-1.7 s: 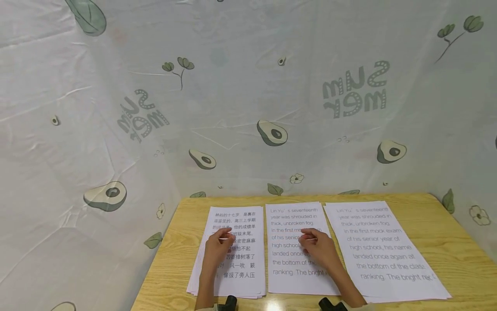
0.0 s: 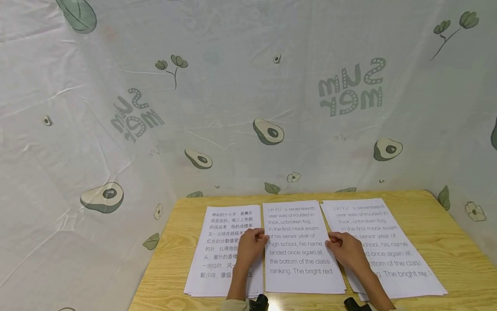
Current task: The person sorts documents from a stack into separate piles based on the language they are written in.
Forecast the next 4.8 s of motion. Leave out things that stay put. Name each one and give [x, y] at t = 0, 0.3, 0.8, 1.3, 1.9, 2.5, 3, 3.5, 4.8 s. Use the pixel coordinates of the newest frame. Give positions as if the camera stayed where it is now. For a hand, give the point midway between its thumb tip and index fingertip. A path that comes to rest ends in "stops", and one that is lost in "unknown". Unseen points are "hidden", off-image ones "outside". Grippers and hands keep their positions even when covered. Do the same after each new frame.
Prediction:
white sheet with English text: [298, 244] [298, 245] [299, 244] [299, 242] [296, 238] [305, 235] [330, 238] [350, 238] [372, 243]
left hand: [271, 234] [272, 234] [274, 231] [273, 232] [268, 228] [276, 228] [299, 229] [318, 229] [339, 231]
right hand: [333, 238] [332, 238] [329, 236] [328, 233] [331, 230] [341, 227] [366, 230] [386, 231] [410, 234]

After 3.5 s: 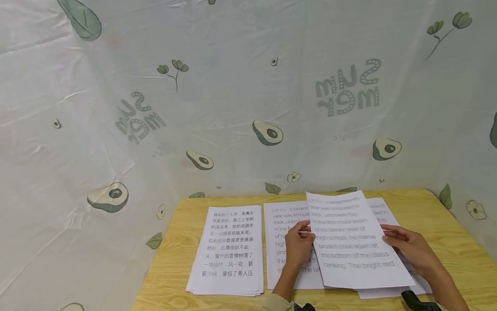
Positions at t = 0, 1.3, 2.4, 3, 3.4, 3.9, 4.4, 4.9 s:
white sheet with English text: [349, 238] [372, 242] stops
left hand: [317, 228] [339, 230] [301, 227] [271, 228] [265, 231] [269, 235] stops
right hand: [386, 230] [410, 234] [368, 234] [336, 233] [332, 234] [332, 237] [329, 238] [327, 237]

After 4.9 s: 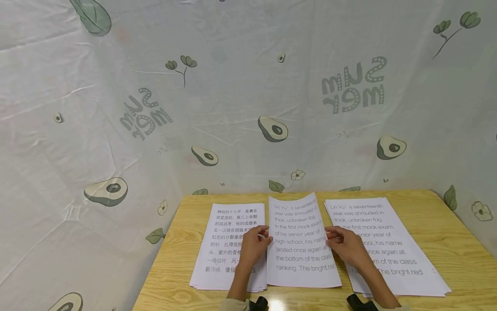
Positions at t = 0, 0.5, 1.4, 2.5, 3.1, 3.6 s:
white sheet with English text: [299, 240] [298, 236] [301, 231] [347, 232] [368, 235] hidden
left hand: [275, 232] [272, 230] [273, 228] [316, 230] [336, 231] unknown
right hand: [330, 235] [333, 231] [338, 228] [385, 230] [407, 233] unknown

